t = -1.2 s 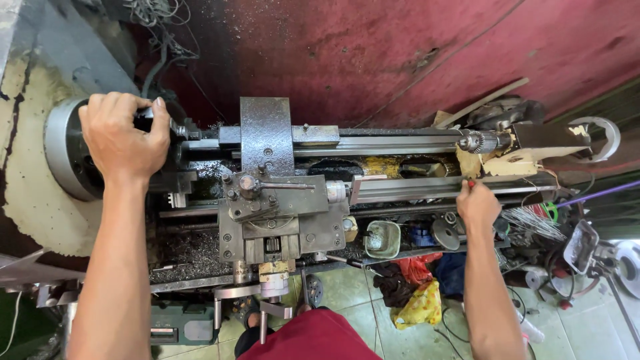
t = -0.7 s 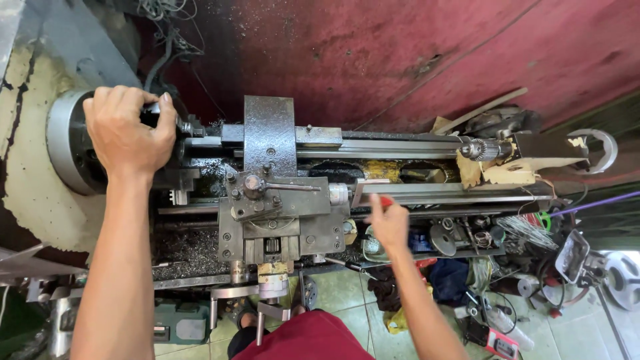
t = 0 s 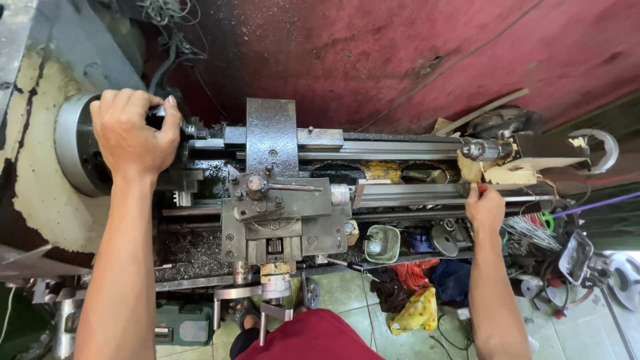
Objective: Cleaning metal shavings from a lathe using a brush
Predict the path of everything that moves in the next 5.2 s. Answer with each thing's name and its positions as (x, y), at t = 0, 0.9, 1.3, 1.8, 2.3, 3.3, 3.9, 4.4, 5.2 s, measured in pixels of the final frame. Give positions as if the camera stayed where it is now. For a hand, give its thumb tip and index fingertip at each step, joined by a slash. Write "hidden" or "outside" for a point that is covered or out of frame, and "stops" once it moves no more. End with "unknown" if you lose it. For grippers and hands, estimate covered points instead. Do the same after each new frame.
small red-handled brush: (480, 187) (435, 194) (450, 190) (386, 194) (473, 190) (479, 195) (380, 201) (466, 190) (391, 197)
right hand: (474, 184)/(476, 193) (436, 190)/(430, 196) (449, 195)/(448, 202) (377, 191)/(371, 203) (468, 186)/(470, 196) (472, 190)/(468, 199) (370, 197)/(364, 211) (463, 188)/(464, 195) (384, 192)/(376, 207)

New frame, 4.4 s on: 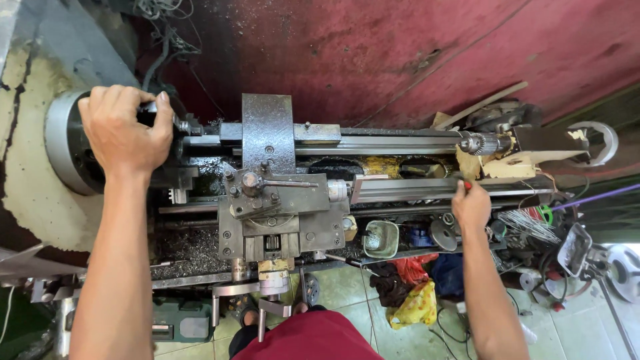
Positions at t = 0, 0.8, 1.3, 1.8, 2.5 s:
small red-handled brush: (465, 184) (390, 192) (470, 180) (378, 197) (458, 191)
right hand: (461, 182)/(463, 189) (382, 187)/(374, 202) (465, 180)/(464, 186) (369, 191)/(361, 206) (455, 188)/(457, 191)

